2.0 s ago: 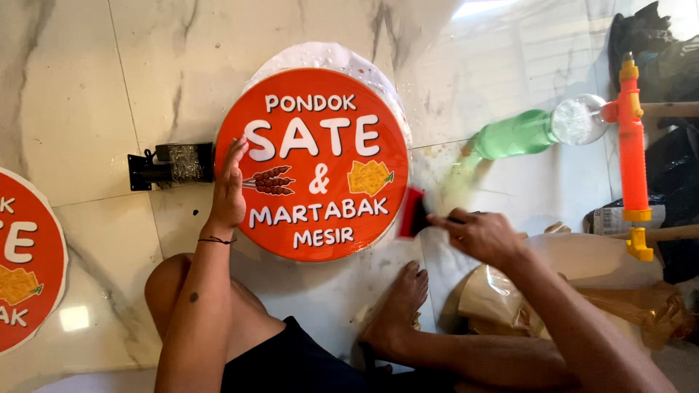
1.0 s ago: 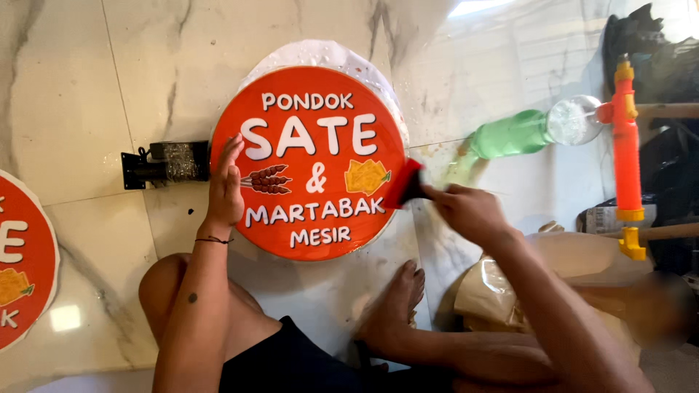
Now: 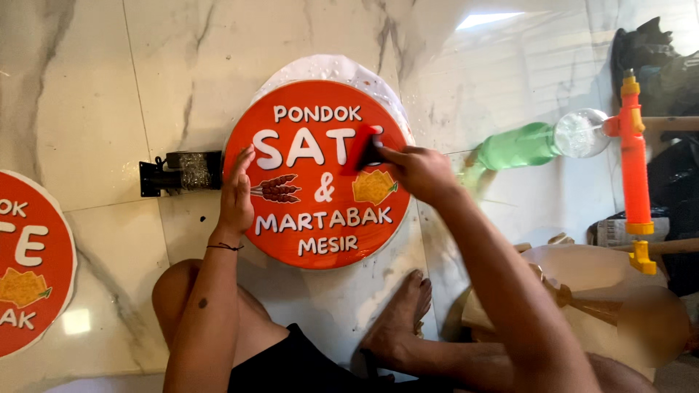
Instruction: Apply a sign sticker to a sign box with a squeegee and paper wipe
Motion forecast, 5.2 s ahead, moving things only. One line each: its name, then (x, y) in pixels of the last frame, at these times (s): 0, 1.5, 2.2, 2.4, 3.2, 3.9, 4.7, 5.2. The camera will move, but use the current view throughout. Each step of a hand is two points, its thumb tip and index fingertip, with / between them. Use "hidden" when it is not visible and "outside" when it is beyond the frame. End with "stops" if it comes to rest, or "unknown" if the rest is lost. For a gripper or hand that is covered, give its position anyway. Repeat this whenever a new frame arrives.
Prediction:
red squeegee with black handle: (368, 152) (486, 258) (489, 208) stops
small white paper wipe: hidden hidden hidden hidden hidden hidden (627, 338) (437, 267)
large white tissue sheet: hidden hidden (671, 373) (671, 373) (663, 342) (646, 378) (617, 365) (617, 365)
left hand: (242, 175)/(255, 153) (286, 188)/(279, 162) (293, 221)/(273, 194) (288, 214)/(265, 191) (267, 206)/(252, 191) (266, 204)/(248, 188) (268, 213)/(252, 194) (413, 275)/(415, 256)
right hand: (388, 167)/(376, 154) (507, 265)/(502, 251) (515, 258)/(522, 246) (575, 320)/(581, 312) (681, 361)/(677, 361) outside (618, 337)/(620, 333) (457, 267)/(456, 258)

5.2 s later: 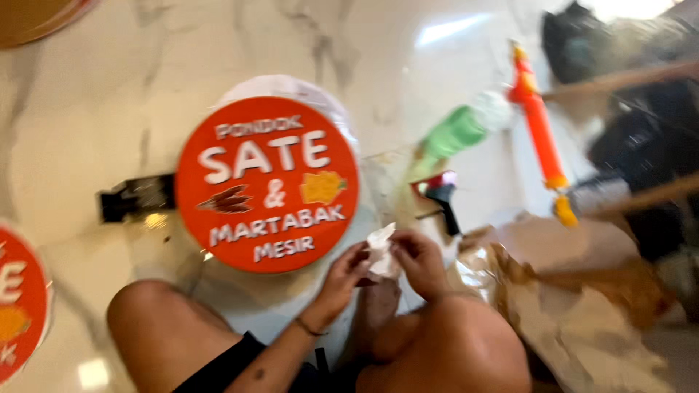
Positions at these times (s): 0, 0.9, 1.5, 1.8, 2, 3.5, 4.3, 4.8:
small white paper wipe: (381, 250) (254, 238) (260, 241) (272, 243) (281, 234) (304, 230) (338, 199) (323, 201)
left hand: (357, 260)/(361, 243) (212, 249)/(213, 238) (214, 257)/(210, 238) (214, 257)/(209, 237) (213, 256)/(209, 237) (196, 241)/(192, 225) (216, 247)/(213, 231) (227, 257)/(222, 238)
right hand: (401, 247)/(398, 239) (250, 253)/(250, 253) (261, 257)/(261, 258) (275, 253)/(273, 251) (281, 249)/(277, 248) (303, 239)/(301, 240) (337, 207)/(333, 205) (320, 207)/(318, 209)

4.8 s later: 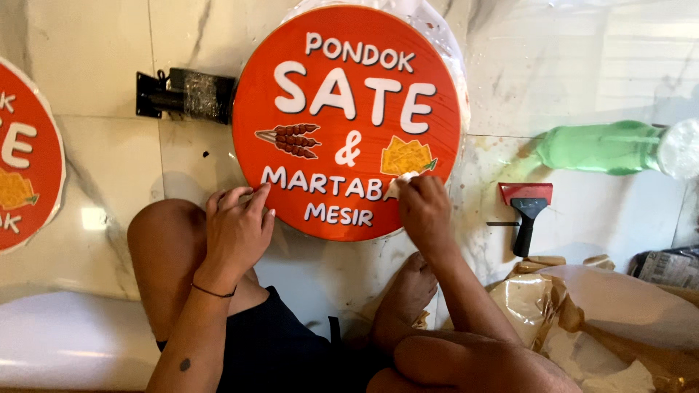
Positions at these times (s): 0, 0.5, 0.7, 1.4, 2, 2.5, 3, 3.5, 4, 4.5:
small white paper wipe: (402, 182) (379, 180) (375, 174) (340, 172) (303, 178) (279, 175) (274, 161) (258, 163) (258, 165) (261, 126)
left hand: (273, 210)/(271, 184) (274, 210)/(269, 186) (274, 210)/(269, 186) (273, 211)/(267, 187) (271, 212)/(268, 187) (270, 215)/(265, 187) (231, 197)/(223, 173) (212, 194)/(201, 182) (228, 184)/(230, 181) (258, 195)/(255, 184)
right hand: (395, 189)/(392, 190) (373, 184)/(373, 187) (368, 181)/(366, 182) (333, 182)/(329, 183) (302, 181)/(302, 183) (277, 177)/(279, 178) (270, 173)/(273, 174) (251, 176)/(254, 177) (251, 171)/(256, 171) (263, 136)/(260, 138)

